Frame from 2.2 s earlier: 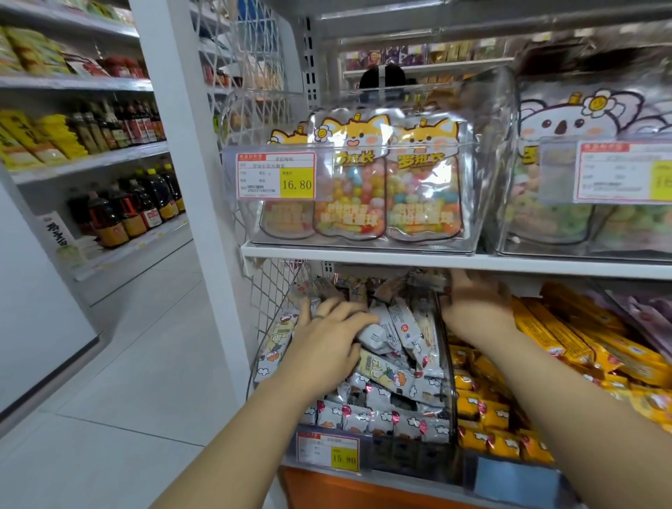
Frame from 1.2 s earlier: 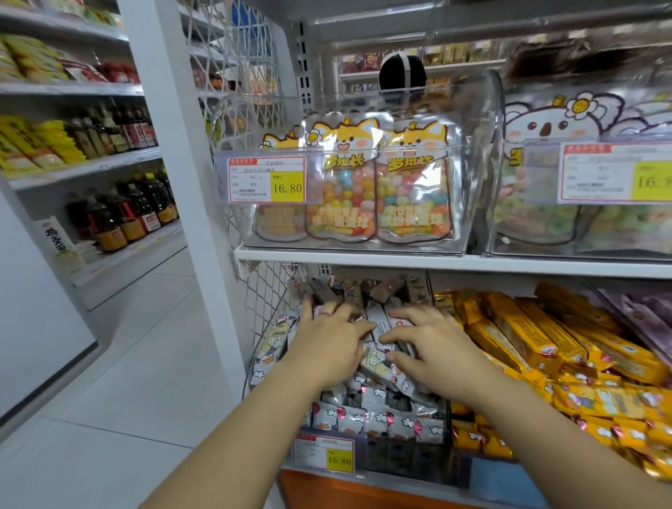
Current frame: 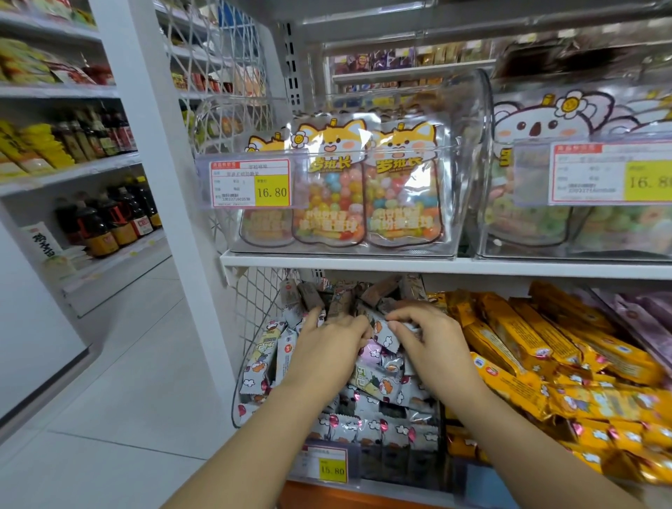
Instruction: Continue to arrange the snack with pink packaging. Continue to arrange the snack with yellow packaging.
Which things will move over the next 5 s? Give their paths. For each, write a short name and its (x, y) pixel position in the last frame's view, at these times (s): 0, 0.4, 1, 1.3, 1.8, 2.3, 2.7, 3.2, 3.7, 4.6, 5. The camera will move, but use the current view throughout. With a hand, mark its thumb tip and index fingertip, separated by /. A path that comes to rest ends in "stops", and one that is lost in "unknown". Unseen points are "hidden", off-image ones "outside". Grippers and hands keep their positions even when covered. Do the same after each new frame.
pink snack bar: (371, 352) (361, 334) (352, 329) (412, 343) outside outside outside hidden hidden hidden hidden
white snack bar: hidden hidden hidden hidden hidden hidden hidden hidden (416, 349) (434, 310) (445, 310)
left hand: (352, 333)/(363, 335) (350, 312)/(350, 317) (311, 302)/(322, 291) (356, 311)/(375, 304) (576, 358)/(581, 334) outside outside (496, 376)/(498, 363) (382, 348)/(396, 318) (400, 337)/(405, 331) (404, 343)/(407, 332)
right hand: (390, 319)/(383, 312) (389, 316)/(380, 309) (387, 349)/(373, 320) (415, 376)/(409, 327) outside outside outside (526, 351)/(522, 327) (409, 372)/(405, 323) (477, 313)/(477, 310) (479, 321)/(481, 318)

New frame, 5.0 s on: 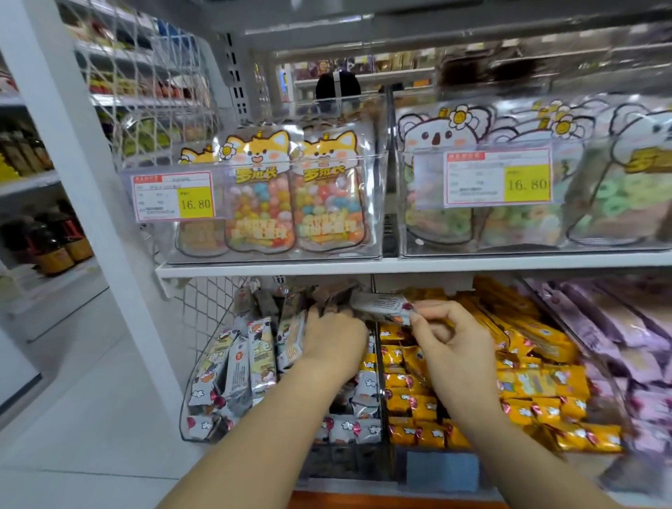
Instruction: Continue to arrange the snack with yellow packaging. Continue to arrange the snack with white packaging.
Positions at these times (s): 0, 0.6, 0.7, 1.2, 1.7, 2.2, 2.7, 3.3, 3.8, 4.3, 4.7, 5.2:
white snack bar: (380, 307) (359, 322) (357, 331) (363, 381) stops
yellow snack bar: (369, 362) (323, 326) (307, 324) (373, 335) (527, 310) (509, 316) (509, 316) (509, 316) (509, 316) (509, 316) (509, 316) hidden
yellow snack bar: hidden hidden hidden hidden hidden hidden hidden hidden (361, 302) (359, 306) (371, 306) (514, 324)
left hand: (353, 342)/(357, 331) (295, 297)/(299, 300) (271, 296)/(279, 301) (329, 300)/(340, 311) (376, 339)/(374, 312) (369, 362)/(370, 342) (355, 310)/(364, 310) (339, 311)/(345, 293) (348, 306)/(347, 294) (348, 282)/(351, 284) (350, 294)/(360, 292) (426, 352)/(435, 324)
right hand: (411, 315)/(410, 313) (375, 350)/(373, 351) (366, 379)/(368, 380) (386, 367)/(391, 338) (532, 337)/(548, 318) (452, 335)/(450, 318) (380, 318)/(373, 302) (372, 321)/(369, 305) (373, 321)/(371, 307) (367, 320)/(375, 285) (382, 324)/(380, 292) (530, 343)/(534, 320)

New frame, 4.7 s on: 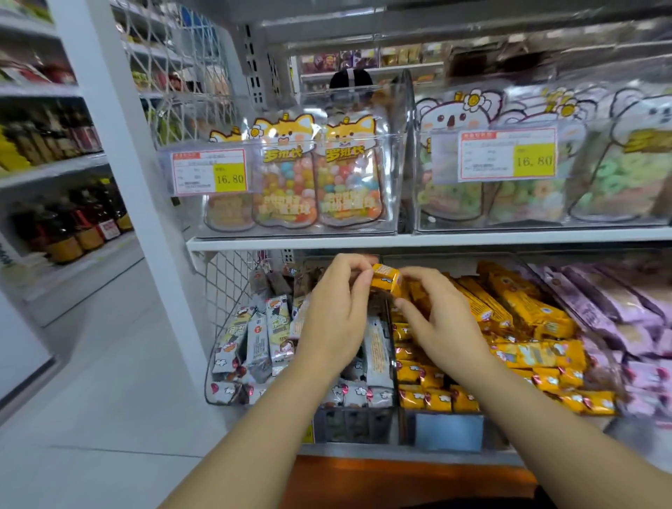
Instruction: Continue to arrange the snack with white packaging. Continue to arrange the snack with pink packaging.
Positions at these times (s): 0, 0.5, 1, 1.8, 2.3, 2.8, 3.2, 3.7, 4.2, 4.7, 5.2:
yellow snack bar: (385, 279) (518, 300) (514, 295) hidden hidden hidden hidden hidden hidden hidden hidden
white snack bar: hidden (312, 316) (312, 316) (309, 315) (306, 317) (296, 289) (281, 289) hidden hidden hidden hidden
pink snack bar: hidden hidden hidden hidden hidden hidden hidden hidden hidden (314, 287) (355, 303)
left hand: (368, 267)/(377, 265) (435, 324)/(444, 300) (441, 336)/(443, 311) (307, 310)/(305, 292) (324, 337)/(317, 292) (293, 300)/(287, 286) (277, 306)/(273, 273) (310, 300)/(308, 296) (313, 295)/(306, 289) (304, 261)/(307, 261) (313, 278)/(322, 275)
right hand: (395, 297)/(393, 268) (533, 317)/(537, 296) (533, 307)/(539, 287) (344, 307)/(340, 284) (326, 296)/(322, 277) (366, 283)/(362, 271) (364, 289)/(361, 279) (359, 301)/(355, 291) (358, 302)/(354, 295) (352, 305)/(345, 291) (359, 325)/(352, 289)

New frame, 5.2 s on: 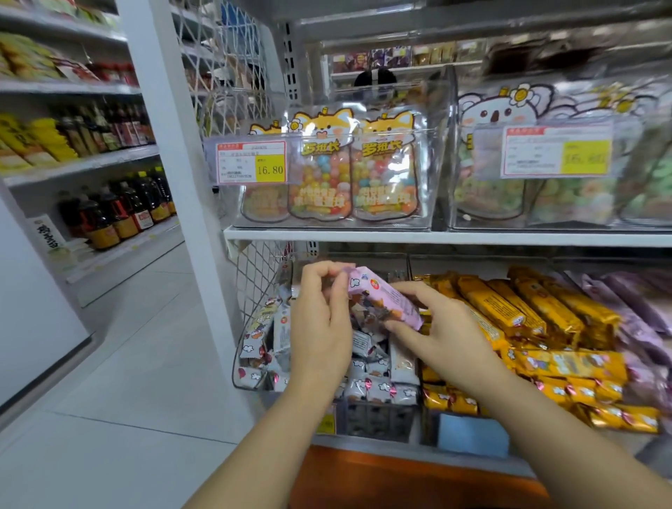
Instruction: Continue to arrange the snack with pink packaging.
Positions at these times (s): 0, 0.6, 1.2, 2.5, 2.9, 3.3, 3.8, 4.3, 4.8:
pink snack bar: (384, 298) (614, 318) outside hidden hidden hidden hidden hidden hidden
white snack bar: hidden hidden hidden hidden (377, 296) (378, 293) (395, 278) (395, 277) (365, 310)
left hand: (344, 270)/(354, 268) (552, 310)/(555, 287) (667, 348)/(667, 323) (397, 334)/(405, 328) (361, 306)/(367, 290) (360, 306)/(380, 298) (359, 293)/(373, 295) (335, 294)/(343, 293) (332, 286)/(342, 276)
right hand: (386, 321)/(381, 285) (628, 345)/(630, 308) outside (441, 314)/(431, 300) (380, 303)/(376, 271) (382, 294)/(382, 282) (423, 270)/(420, 270) (420, 271)/(421, 269) (381, 316)/(384, 320)

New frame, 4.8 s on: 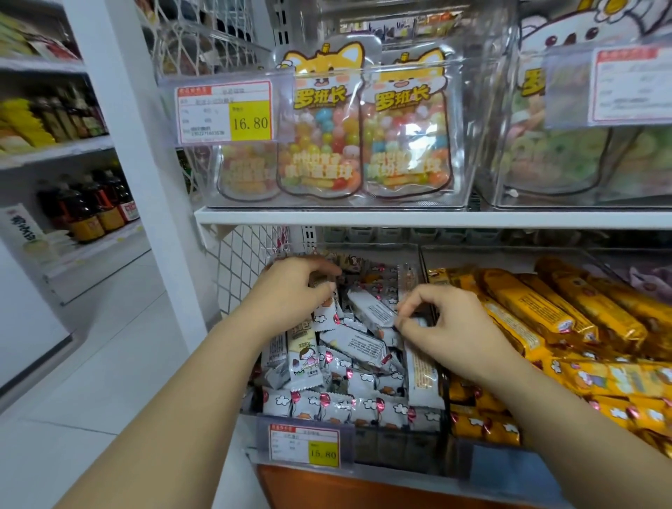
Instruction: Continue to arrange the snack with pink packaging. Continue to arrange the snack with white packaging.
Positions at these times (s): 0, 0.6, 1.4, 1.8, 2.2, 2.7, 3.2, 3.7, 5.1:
yellow snack bar: hidden hidden (371, 274) (368, 267) (386, 280) (517, 282) (567, 297) (556, 290) (564, 300)
left hand: (334, 283)/(346, 270) (372, 265)/(378, 263) (367, 258)/(373, 264) (364, 244)/(366, 250) (371, 254)/(375, 259) (519, 283)/(528, 271) (531, 327)/(521, 262) (544, 368)/(521, 317) (325, 325)/(333, 298)
right hand: (395, 320)/(399, 325) (403, 272)/(396, 262) (397, 286)/(394, 271) (398, 288)/(394, 274) (395, 295)/(390, 254) (488, 305)/(481, 258) (587, 316)/(594, 278) (576, 312)/(567, 276) (394, 304)/(402, 276)

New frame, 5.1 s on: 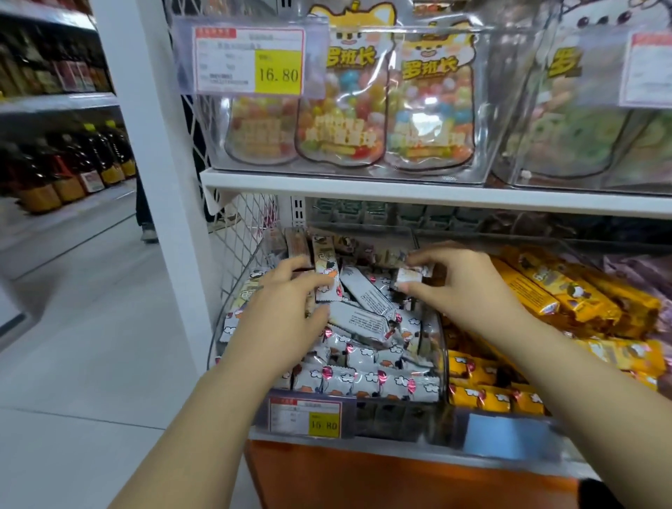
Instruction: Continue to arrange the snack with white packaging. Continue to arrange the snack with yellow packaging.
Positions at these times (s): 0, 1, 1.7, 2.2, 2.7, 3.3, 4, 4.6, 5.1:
white snack bar: hidden hidden hidden (333, 244) (325, 241) (327, 240) (333, 236) (328, 240) (352, 223)
left hand: (327, 301)/(334, 274) (329, 270)/(317, 252) (348, 289)/(366, 283) (318, 277)/(324, 258) (295, 238)/(302, 232) (300, 246)/(303, 257) (310, 239)/(312, 221) (300, 236)/(313, 224) (308, 240)/(315, 240)
right hand: (396, 282)/(403, 255) (371, 272)/(377, 238) (391, 277)/(378, 242) (381, 280)/(381, 240) (330, 243)/(324, 219) (335, 250)/(337, 255) (335, 246)/(335, 224) (344, 250)/(341, 238) (354, 237)/(356, 225)

